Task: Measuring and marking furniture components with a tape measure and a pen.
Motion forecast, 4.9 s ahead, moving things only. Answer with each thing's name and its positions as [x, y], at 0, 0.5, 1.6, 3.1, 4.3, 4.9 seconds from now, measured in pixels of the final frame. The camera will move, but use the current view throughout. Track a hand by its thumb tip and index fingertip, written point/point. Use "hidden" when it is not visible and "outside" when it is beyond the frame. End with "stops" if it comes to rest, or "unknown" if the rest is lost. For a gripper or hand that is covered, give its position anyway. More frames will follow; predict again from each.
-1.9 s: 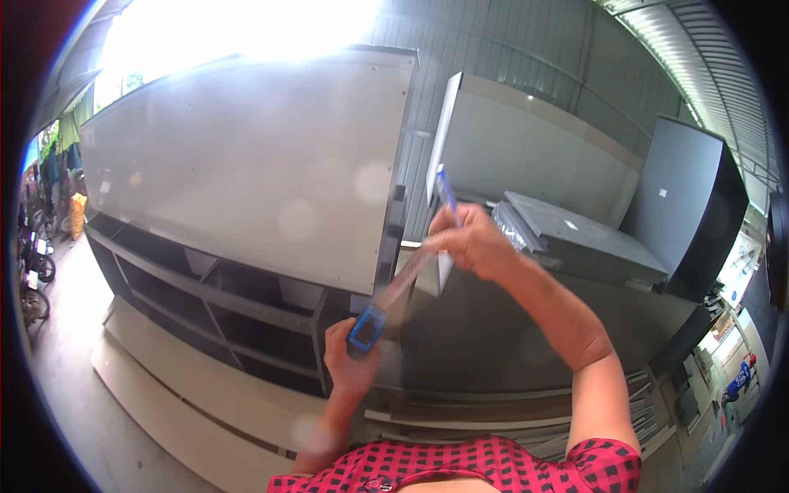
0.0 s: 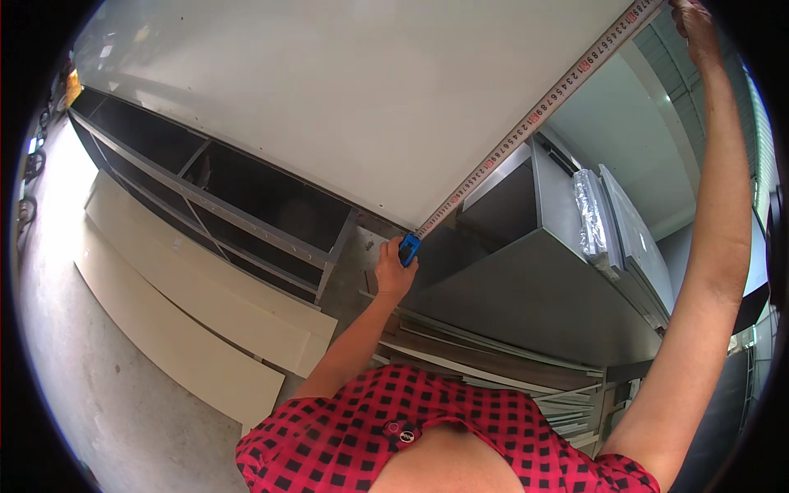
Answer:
blue tape measure: [408, 249] [400, 244] [411, 247] [391, 252] [399, 279] [397, 292]
blue ballpoint pen: hidden hidden hidden [599, 79] [506, 189] [432, 261]
left hand: [413, 259]/[400, 238] [404, 257]/[395, 235] [404, 256]/[397, 232] [395, 259]/[391, 238] [401, 287]/[384, 250] [402, 302]/[383, 265]

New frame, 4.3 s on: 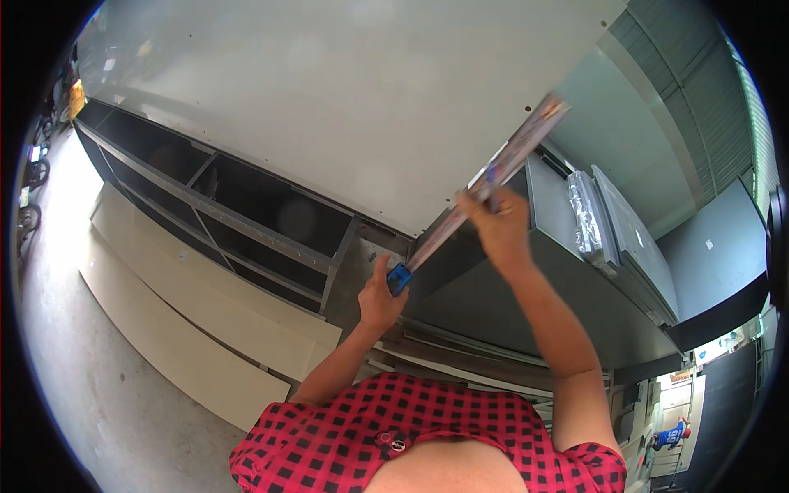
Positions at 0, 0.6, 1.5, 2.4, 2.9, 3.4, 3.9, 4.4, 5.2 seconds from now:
blue tape measure: [398, 279] [397, 292] [342, 374] [348, 364] [357, 360] [358, 359] [364, 352] [364, 349] [391, 340]
blue ballpoint pen: [493, 187] [429, 260] [421, 218] [445, 200] [571, 108] [562, 105] [643, 79] [665, 24] [565, 211]
left hand: [402, 290]/[384, 254] [403, 303]/[383, 267] [354, 379]/[329, 360] [360, 371]/[337, 350] [368, 369]/[347, 346] [369, 366]/[348, 343] [372, 361]/[353, 337] [379, 359]/[360, 334] [398, 351]/[386, 324]
right hand: [458, 199]/[464, 204] [418, 264]/[423, 259] [410, 224]/[412, 222] [425, 206]/[427, 205] [529, 98]/[539, 103] [523, 98]/[531, 104] [604, 50]/[607, 58] outside/[631, 4] [544, 211]/[528, 206]

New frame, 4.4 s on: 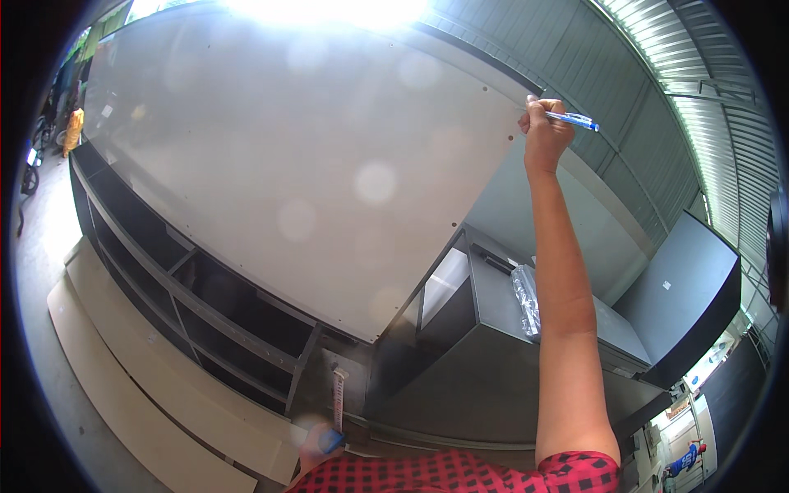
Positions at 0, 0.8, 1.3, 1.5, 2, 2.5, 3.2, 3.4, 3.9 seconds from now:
blue tape measure: [330, 440] [355, 430] [390, 455] [402, 463] [415, 482] [347, 492] [180, 400] [162, 322] [172, 261]
blue ballpoint pen: [563, 117] [489, 302] [463, 411] [485, 419] [494, 440] [524, 446] [412, 407] [366, 382] [323, 354]
left hand: [345, 449]/[325, 427] [362, 440]/[350, 416] [384, 463]/[380, 440] [394, 471]/[391, 447] [403, 488]/[403, 469] [313, 490]/[322, 473] [139, 372]/[158, 354] [136, 311]/[155, 298] [161, 258]/[174, 255]
right hand: [531, 98]/[534, 110] [470, 305]/[458, 303] [449, 422]/[450, 411] [467, 427]/[473, 426] [479, 451]/[485, 450] [495, 464]/[499, 459] [400, 428]/[400, 422] [353, 391]/[354, 390] [311, 362]/[315, 366]

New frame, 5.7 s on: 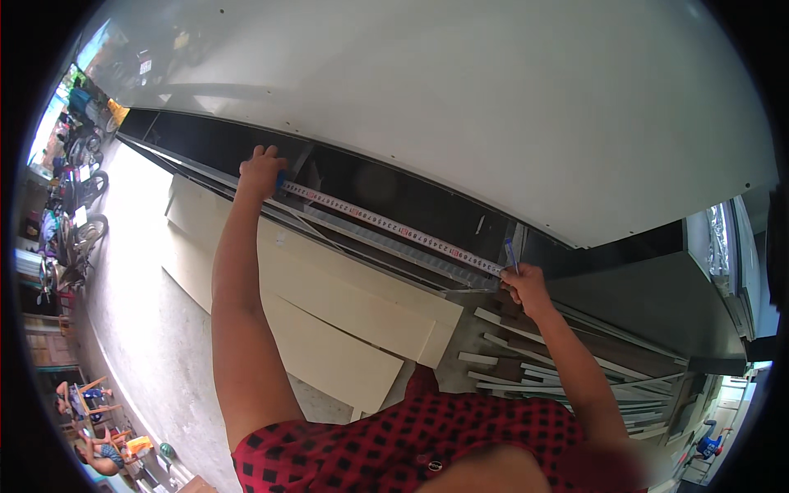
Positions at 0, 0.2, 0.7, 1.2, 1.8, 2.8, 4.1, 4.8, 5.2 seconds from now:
blue tape measure: [277, 181] [278, 180] [278, 181] [282, 178] [276, 178] [458, 275] [364, 388] [378, 382] [426, 369]
blue ballpoint pen: [512, 260] [512, 259] [512, 259] [512, 258] [512, 256] [521, 268] [309, 164] [337, 237] [456, 365]
left hand: [269, 177]/[283, 169] [270, 178]/[283, 169] [270, 179]/[284, 169] [267, 176]/[283, 167] [266, 175]/[279, 166] [443, 288]/[458, 266] [376, 397]/[357, 385] [388, 394]/[372, 379] [431, 379]/[424, 358]
right hand: [502, 273]/[505, 276] [502, 271]/[506, 275] [502, 273]/[505, 276] [501, 271]/[504, 275] [500, 269]/[502, 273] [503, 274]/[504, 272] [291, 170]/[296, 175] [325, 243]/[328, 247] [439, 363]/[441, 354]

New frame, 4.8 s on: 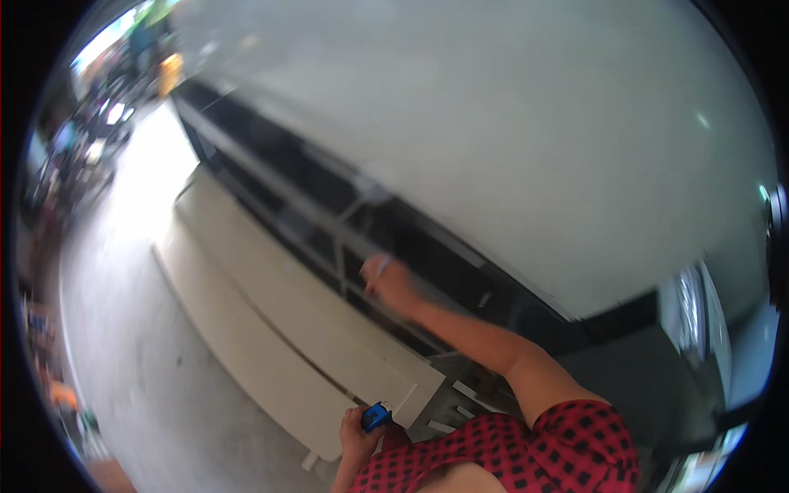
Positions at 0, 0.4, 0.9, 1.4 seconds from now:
blue tape measure: [375, 417] [431, 406] [489, 440] [520, 482]
blue ballpoint pen: [378, 271] [460, 403] [508, 438] [540, 483]
left hand: [383, 430]/[370, 413] [434, 416]/[431, 395] [486, 450]/[495, 431] [509, 490]/[527, 474]
right hand: [367, 273]/[367, 278] [447, 398]/[449, 392] [503, 435]/[503, 429] [527, 482]/[525, 483]

